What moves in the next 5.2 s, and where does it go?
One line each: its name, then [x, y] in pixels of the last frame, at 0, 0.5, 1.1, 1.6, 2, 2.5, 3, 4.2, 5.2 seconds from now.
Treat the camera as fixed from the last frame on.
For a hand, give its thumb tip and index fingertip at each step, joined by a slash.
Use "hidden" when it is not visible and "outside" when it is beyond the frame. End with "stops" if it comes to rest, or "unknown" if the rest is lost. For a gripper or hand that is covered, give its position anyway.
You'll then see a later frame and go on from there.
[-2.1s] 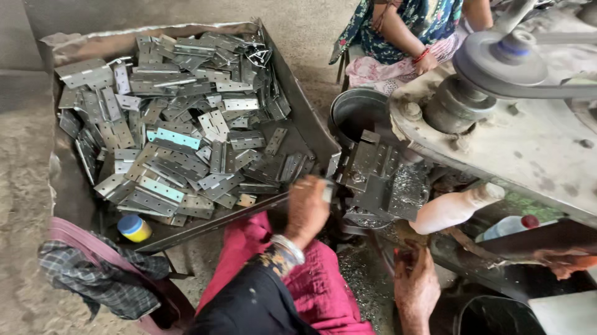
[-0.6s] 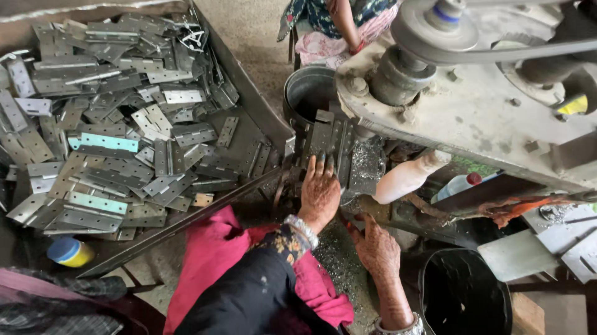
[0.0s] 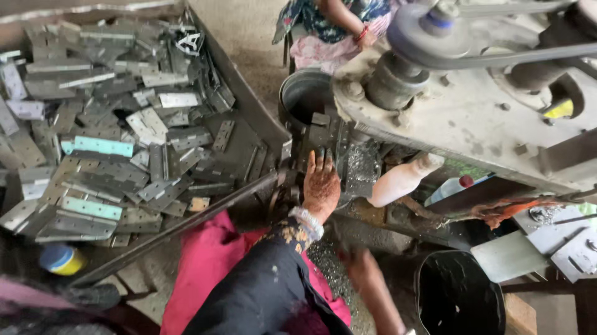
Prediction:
steel butt hinge: [255, 163] [255, 163] [255, 163] [255, 163] [255, 163] [255, 163] [255, 163] [255, 163] [234, 163]
bent metal lever handle with red grip: [342, 252] [341, 252] [345, 247] [358, 231] [354, 223] [344, 233] [333, 234] [344, 245] [339, 237]
left hand: [335, 178]/[329, 168] [334, 171]/[330, 155] [333, 163]/[333, 146] [347, 173]/[345, 167] [332, 192]/[334, 173] [335, 187]/[325, 171] [333, 179]/[325, 167] [332, 168]/[333, 152] [228, 166]/[228, 159]
right hand: [342, 256]/[350, 256] [339, 259]/[350, 259] [344, 253]/[356, 245] [365, 223]/[375, 206] [367, 218]/[377, 206] [348, 239]/[362, 231] [332, 251]/[349, 248] [339, 255]/[353, 251] [351, 233]/[360, 221]

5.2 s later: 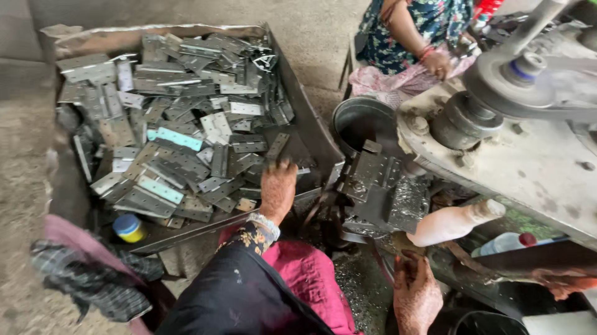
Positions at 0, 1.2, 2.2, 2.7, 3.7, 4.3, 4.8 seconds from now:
steel butt hinge: [297, 172] [394, 175] [393, 177] [394, 172] [398, 174] [396, 168] [391, 194]
bent metal lever handle with red grip: [386, 268] [381, 282] [383, 272] [381, 277] [380, 286] [387, 274] [394, 273]
left hand: [290, 174]/[291, 167] [383, 212]/[379, 196] [380, 206]/[380, 193] [381, 208]/[380, 196] [382, 205]/[385, 192] [388, 198]/[386, 187] [378, 222]/[382, 204]
right hand: [400, 266]/[411, 257] [373, 289]/[385, 292] [377, 282]/[386, 289] [377, 283]/[387, 290] [370, 288]/[381, 292] [383, 289]/[387, 292] [405, 262]/[415, 258]

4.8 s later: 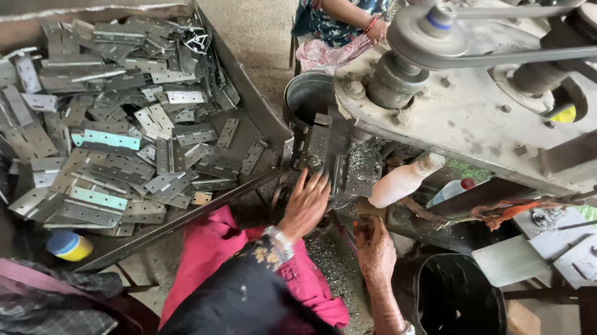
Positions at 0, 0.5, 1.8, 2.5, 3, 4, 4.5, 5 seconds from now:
steel butt hinge: [334, 166] [340, 146] [344, 176] [335, 158] [337, 152] [341, 146] hidden hidden
steel butt hinge: [217, 168] [217, 168] [217, 168] [217, 168] [217, 168] [217, 168] [214, 183] [214, 175]
bent metal lever handle with red grip: [349, 239] [350, 237] [353, 244] [344, 242] [343, 251] [346, 255] [346, 242] [349, 235]
left hand: [328, 195]/[329, 177] [338, 181]/[334, 182] [341, 193]/[336, 179] [335, 185]/[330, 169] [336, 181]/[332, 171] [341, 174]/[339, 164] [227, 177]/[210, 169] [219, 172]/[216, 165]
right hand: [357, 227]/[366, 222] [355, 231]/[363, 226] [363, 232]/[368, 228] [350, 245]/[355, 245] [340, 256]/[350, 266] [336, 266]/[350, 262] [356, 225]/[363, 215] [364, 225]/[367, 214]

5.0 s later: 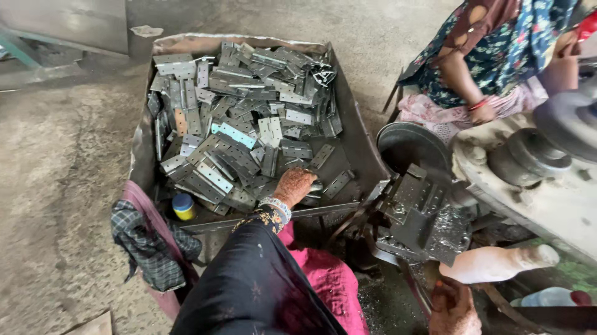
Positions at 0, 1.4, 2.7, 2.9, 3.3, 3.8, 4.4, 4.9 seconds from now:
steel butt hinge: [312, 188] [318, 186] [435, 206] [436, 208] [435, 204] [432, 195] [421, 236] [422, 199]
bent metal lever handle with red grip: [421, 296] [409, 292] [394, 316] [399, 312] [400, 312] [403, 302] [414, 301] [408, 296]
left hand: [314, 187]/[313, 180] [323, 192]/[327, 184] [412, 241]/[408, 229] [414, 238]/[414, 225] [416, 230]/[420, 212] [419, 225]/[419, 212] [401, 252]/[407, 245] [410, 235]/[409, 227]
right hand: [442, 292]/[448, 282] [420, 292]/[425, 286] [390, 318]/[396, 327] [394, 316]/[404, 330] [391, 314]/[400, 325] [403, 315]/[406, 322] [431, 300]/[441, 287] [424, 286]/[432, 282]

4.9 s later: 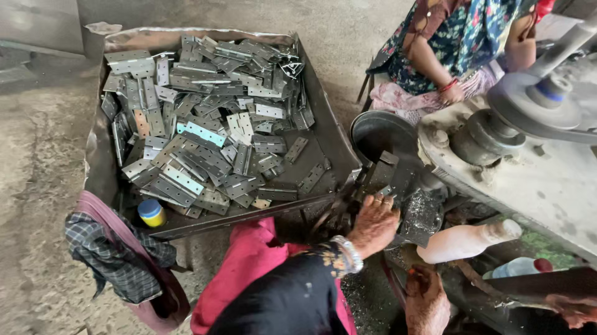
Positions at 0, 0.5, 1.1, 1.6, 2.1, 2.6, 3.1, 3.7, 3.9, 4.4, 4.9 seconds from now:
steel butt hinge: [401, 186] [404, 203] [404, 195] [402, 200] [407, 199] [410, 193] [412, 190] hidden hidden hidden hidden
steel butt hinge: [313, 177] [313, 177] [313, 177] [313, 177] [313, 177] [313, 177] [313, 177] [313, 178] [313, 173] [314, 172] [388, 233]
bent metal lever handle with red grip: [395, 281] [398, 285] [383, 294] [392, 282] [395, 282] [392, 280] [386, 296] [393, 287] [395, 282] [396, 279] [392, 273]
left hand: [393, 222]/[391, 214] [393, 234]/[395, 216] [391, 228]/[391, 221] [399, 224]/[400, 212] [396, 222]/[391, 213] [401, 210]/[400, 196] [403, 207]/[401, 197] [318, 181]/[314, 174] [322, 179]/[319, 174] [319, 175]/[317, 173] [387, 240]/[381, 230]
right hand: [409, 270]/[416, 265] [408, 277]/[418, 275] [378, 300]/[389, 305] [385, 285]/[400, 286] [390, 285]/[406, 281] [392, 300]/[399, 302] [384, 298]/[395, 299] [411, 283]/[420, 270] [415, 284]/[421, 273] [408, 273]/[416, 264] [395, 278]/[415, 254]

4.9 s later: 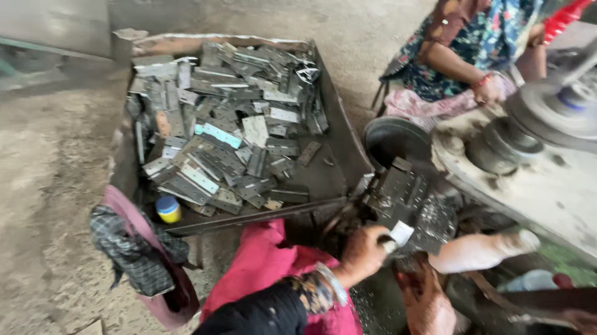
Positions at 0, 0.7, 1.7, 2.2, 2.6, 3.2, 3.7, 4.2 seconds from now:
steel butt hinge: [396, 236] [426, 234] [422, 197] [419, 197] [421, 194] [420, 189] [428, 188] [423, 211]
bent metal lever handle with red grip: [400, 279] [412, 292] [389, 303] [395, 304] [397, 307] [391, 300] [397, 307] [409, 295]
left hand: [396, 244]/[391, 235] [409, 239]/[408, 227] [400, 235]/[398, 225] [403, 230]/[403, 217] [403, 229]/[402, 218] [404, 216]/[403, 203] [417, 209]/[417, 195] [402, 239]/[409, 231]
right hand: [404, 284]/[424, 261] [423, 279]/[439, 266] [385, 309]/[397, 317] [392, 305]/[404, 304] [394, 299]/[410, 302] [386, 302]/[400, 301] [382, 305]/[399, 310] [423, 285]/[437, 280]

